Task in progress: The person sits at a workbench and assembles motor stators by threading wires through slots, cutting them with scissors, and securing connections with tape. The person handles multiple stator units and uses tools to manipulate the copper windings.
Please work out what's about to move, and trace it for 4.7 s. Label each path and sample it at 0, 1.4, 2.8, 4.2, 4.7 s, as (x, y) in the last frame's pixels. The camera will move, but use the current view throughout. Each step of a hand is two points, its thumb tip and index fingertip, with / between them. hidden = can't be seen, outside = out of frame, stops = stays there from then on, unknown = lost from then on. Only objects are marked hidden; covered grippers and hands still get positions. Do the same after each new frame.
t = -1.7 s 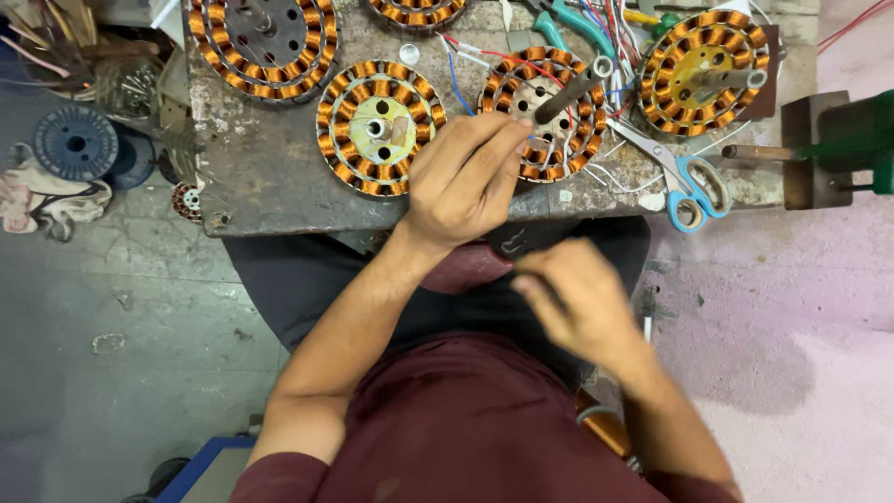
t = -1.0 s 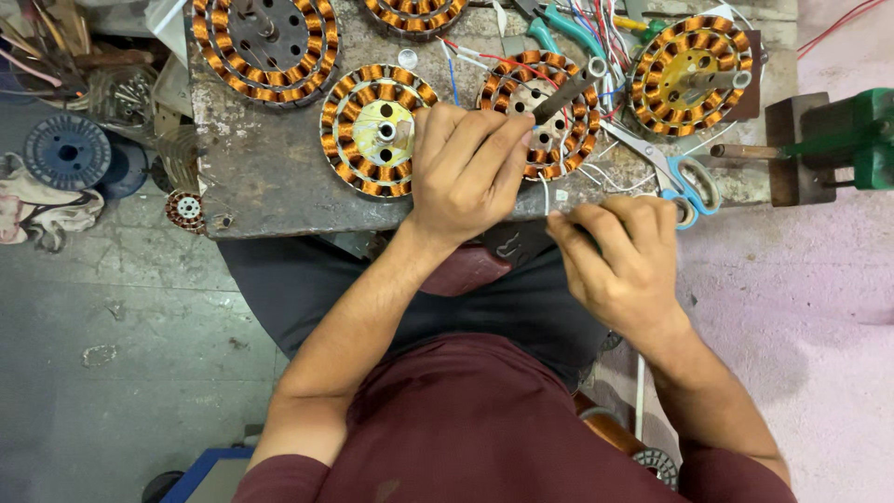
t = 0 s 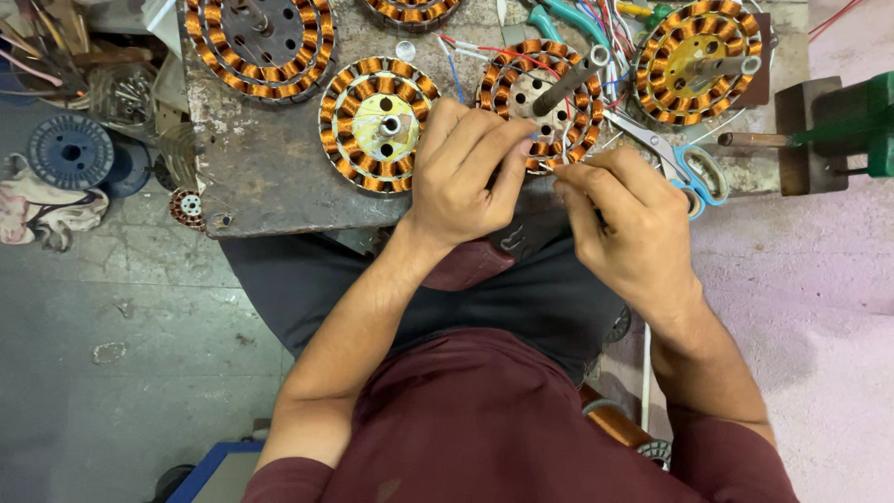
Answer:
short white insulating sleeve: (546, 166) (570, 166) hidden (565, 150) (564, 149)
left hand: (524, 139)/(526, 122) (553, 170)/(552, 161) (548, 150)/(556, 125) (551, 151)/(550, 134) (554, 154)/(555, 139)
right hand: (559, 186)/(559, 169) (599, 158)/(606, 157) (653, 105)/(653, 111) (579, 129)/(584, 128) (577, 120)/(592, 115)

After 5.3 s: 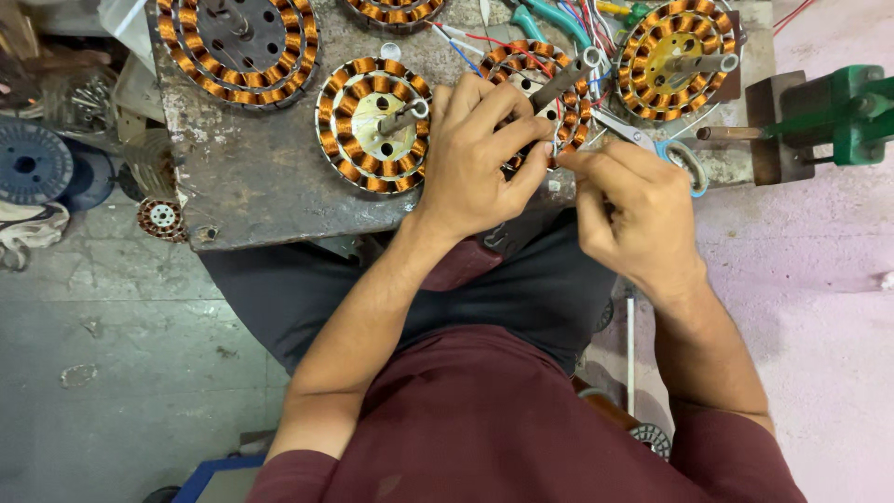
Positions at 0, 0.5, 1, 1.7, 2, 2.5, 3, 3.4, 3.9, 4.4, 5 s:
right hand: (589, 176)/(563, 160) (594, 141)/(594, 140) (595, 188)/(558, 151) (605, 166)/(575, 149) (570, 174)/(579, 161) (576, 148)/(579, 144) (570, 128)/(577, 121) (570, 150)/(577, 144) (567, 150)/(581, 149) (566, 146)/(580, 140) (569, 122)/(587, 127)

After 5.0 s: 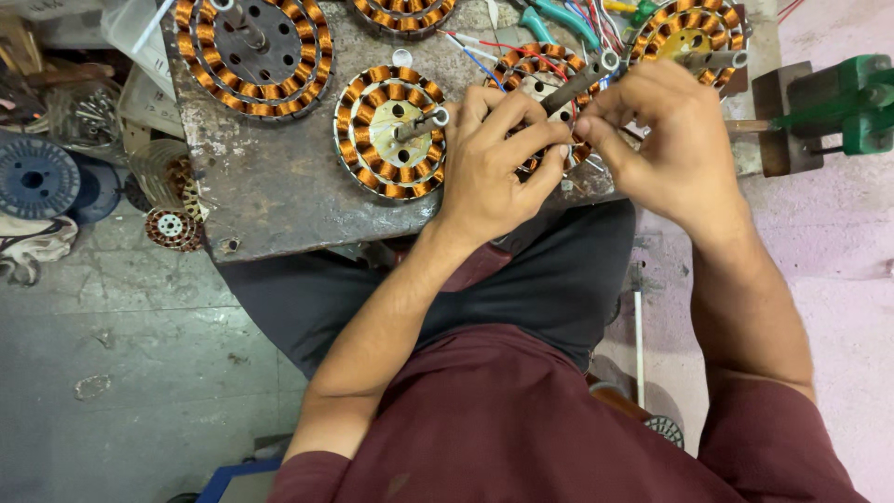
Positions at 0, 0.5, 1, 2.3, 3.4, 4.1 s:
right hand: (581, 123)/(600, 127) (578, 173)/(587, 165) (579, 125)/(595, 124) (591, 162)/(604, 161) (594, 139)/(604, 146) (587, 167)/(599, 164)

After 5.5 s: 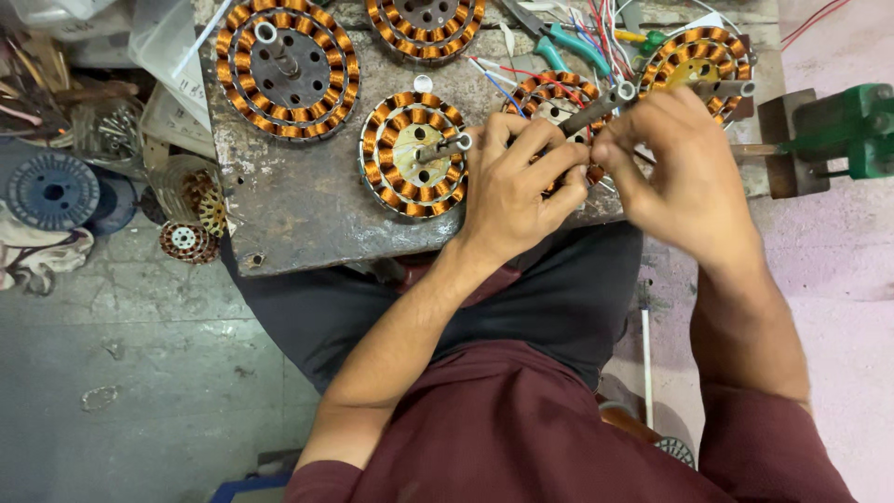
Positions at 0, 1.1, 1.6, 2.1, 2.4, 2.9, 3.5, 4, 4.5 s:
blue-handled scissors: (660, 171) (660, 171) (660, 171) (660, 171) (678, 171) (761, 247) (597, 285) (598, 282) (689, 182)
left hand: (578, 173)/(581, 157) (471, 319)/(473, 320) (469, 324)/(469, 320) (513, 311)/(515, 295) (596, 242)/(578, 217) (577, 171)/(582, 154) (578, 166)/(578, 159) (577, 168)/(577, 160) (580, 224)/(570, 176)
right hand: (602, 150)/(617, 155) (579, 311)/(582, 304) (631, 262)/(637, 259) (697, 204)/(710, 184) (699, 213)/(709, 177) (736, 313)/(727, 282) (670, 338)/(598, 344) (665, 332)/(600, 340) (708, 225)/(730, 198)

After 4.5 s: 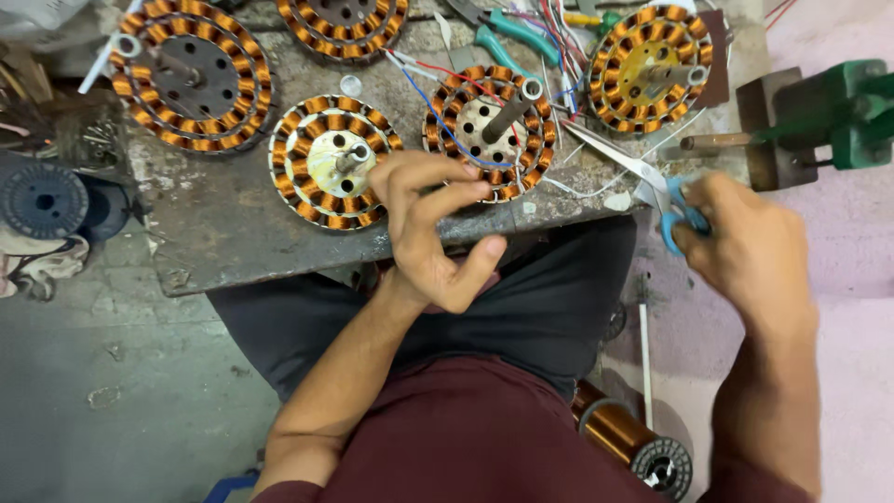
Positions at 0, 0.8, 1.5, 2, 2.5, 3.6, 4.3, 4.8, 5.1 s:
blue-handled scissors: (654, 179) (646, 174) (636, 166) stops
blue lead wire: (437, 116) (437, 116) (461, 104) (496, 116) (501, 128) (448, 132) stops
red lead wire: (464, 78) (464, 78) (464, 78) (500, 94) (505, 86) (449, 106) stops
left hand: (502, 237)/(480, 186) (445, 229)/(438, 217) (437, 164)/(417, 137) (427, 129)/(460, 131) (455, 111)/(434, 119) (425, 149)/(423, 146) (437, 185)/(419, 166) (396, 240)/(381, 234) (393, 233)/(379, 201)
right hand: (675, 226)/(697, 196) (550, 90)/(557, 72) (643, 71)/(652, 73) (628, 60)/(640, 52) (542, 97)/(511, 72) (476, 195)/(475, 176) (547, 194)/(557, 192) (461, 245)/(462, 244) (438, 207)/(424, 210)

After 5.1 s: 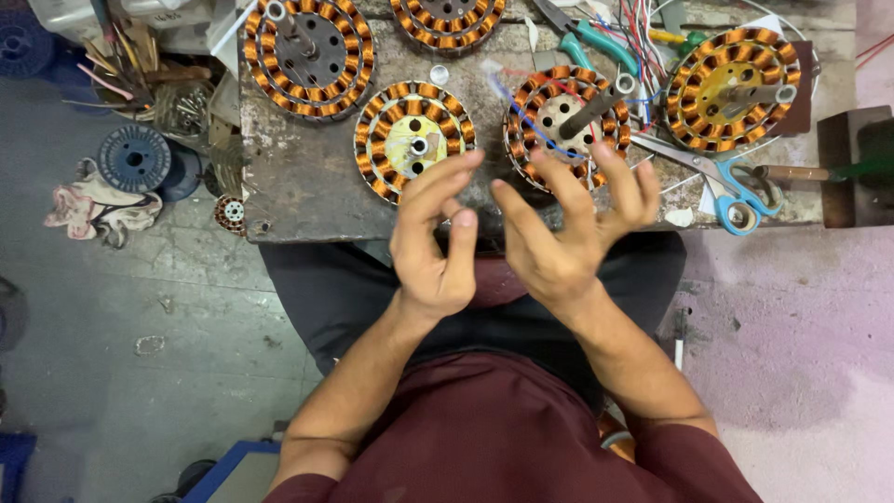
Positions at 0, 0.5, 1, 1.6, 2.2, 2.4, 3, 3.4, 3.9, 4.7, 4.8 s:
blue lead wire: (528, 117) (511, 120) (517, 120) (524, 123) (512, 120) (514, 119) (490, 108) (481, 111) (481, 104) stops
left hand: (465, 205)/(459, 171) (576, 189)/(589, 170) (579, 189)/(594, 172) (585, 185)/(592, 172) (579, 175)/(588, 166) (586, 177)/(594, 169) (570, 174)/(578, 162) (571, 191)/(574, 179) (567, 189)/(570, 179) stops
right hand: (506, 190)/(495, 189) (600, 176)/(599, 174) (614, 183)/(611, 181) (619, 171)/(630, 172) (647, 167)/(653, 167) (630, 183)/(620, 179) (593, 248)/(586, 235) (615, 197)/(602, 169) (601, 174)/(609, 161) (587, 166)/(595, 156) (597, 158)/(604, 149)

